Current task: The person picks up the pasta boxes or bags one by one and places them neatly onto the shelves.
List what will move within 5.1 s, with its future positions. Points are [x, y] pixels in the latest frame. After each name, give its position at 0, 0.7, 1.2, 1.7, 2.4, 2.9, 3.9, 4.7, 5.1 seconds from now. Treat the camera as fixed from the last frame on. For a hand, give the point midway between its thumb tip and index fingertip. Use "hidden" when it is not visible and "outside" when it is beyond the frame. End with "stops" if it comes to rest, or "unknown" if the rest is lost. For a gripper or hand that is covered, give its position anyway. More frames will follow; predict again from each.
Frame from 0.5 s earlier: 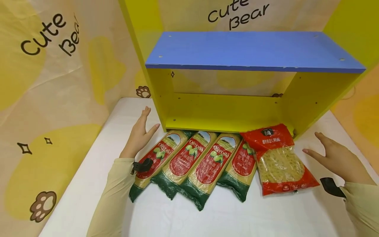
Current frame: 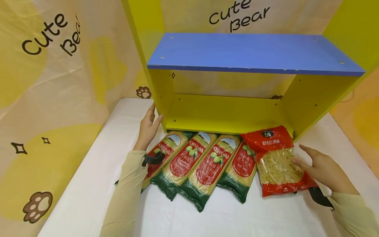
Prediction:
red bag of fusilli pasta: [277, 162] [276, 161] [276, 162] [275, 163] [274, 166] [275, 164] [272, 156] [267, 138] [261, 113]
left hand: [156, 107] [161, 109] [162, 111] stops
right hand: [294, 154] [290, 159] [287, 161] [286, 160] [284, 157] [283, 157] [281, 147] [284, 126] [282, 95]

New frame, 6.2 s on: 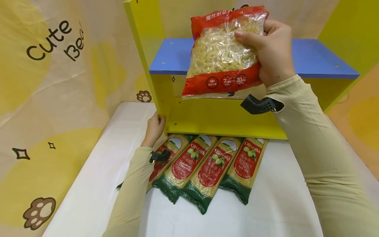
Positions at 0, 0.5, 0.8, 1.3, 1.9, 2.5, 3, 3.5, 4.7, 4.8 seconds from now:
red bag of fusilli pasta: [225, 51] [206, 45] [199, 47] [190, 49] stops
right hand: [236, 28] [219, 32] [210, 41] [204, 47] [210, 48] [232, 58] [245, 79] [251, 100] [261, 143] [262, 145]

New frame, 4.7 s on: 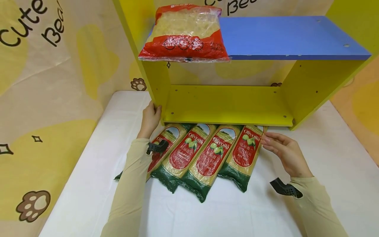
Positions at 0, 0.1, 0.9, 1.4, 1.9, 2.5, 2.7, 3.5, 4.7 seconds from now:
left hand: [158, 105] [158, 105] [157, 105] [157, 105] [157, 105] [158, 99] [156, 96] [154, 92] [155, 93]
right hand: [262, 137] [262, 139] [261, 148] [262, 150] [258, 151] [254, 150] [253, 151] [249, 148] [250, 152]

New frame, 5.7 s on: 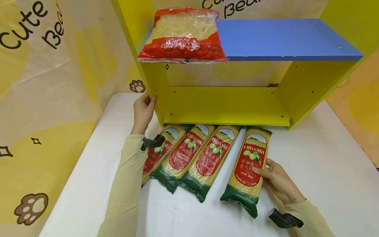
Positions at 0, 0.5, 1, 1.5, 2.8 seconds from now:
green Olivoilà spaghetti pack: [249, 168] [255, 173] [265, 172] [272, 164] [299, 138]
right hand: [253, 162] [260, 167] [270, 166] [278, 160] [312, 136]

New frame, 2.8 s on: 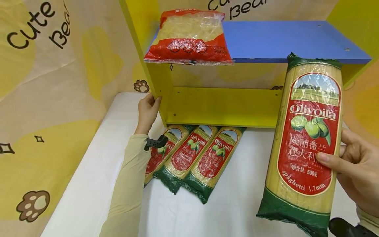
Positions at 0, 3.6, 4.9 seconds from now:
green Olivoilà spaghetti pack: [306, 142] [272, 50] [266, 45]
right hand: [318, 139] [285, 47] [282, 49]

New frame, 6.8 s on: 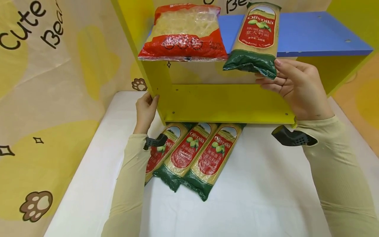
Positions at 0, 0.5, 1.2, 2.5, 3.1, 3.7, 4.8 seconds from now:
green Olivoilà spaghetti pack: [257, 36] [261, 35] [263, 33] stops
right hand: [271, 61] [278, 59] [285, 58] [254, 133] [243, 144] [234, 152] [227, 151]

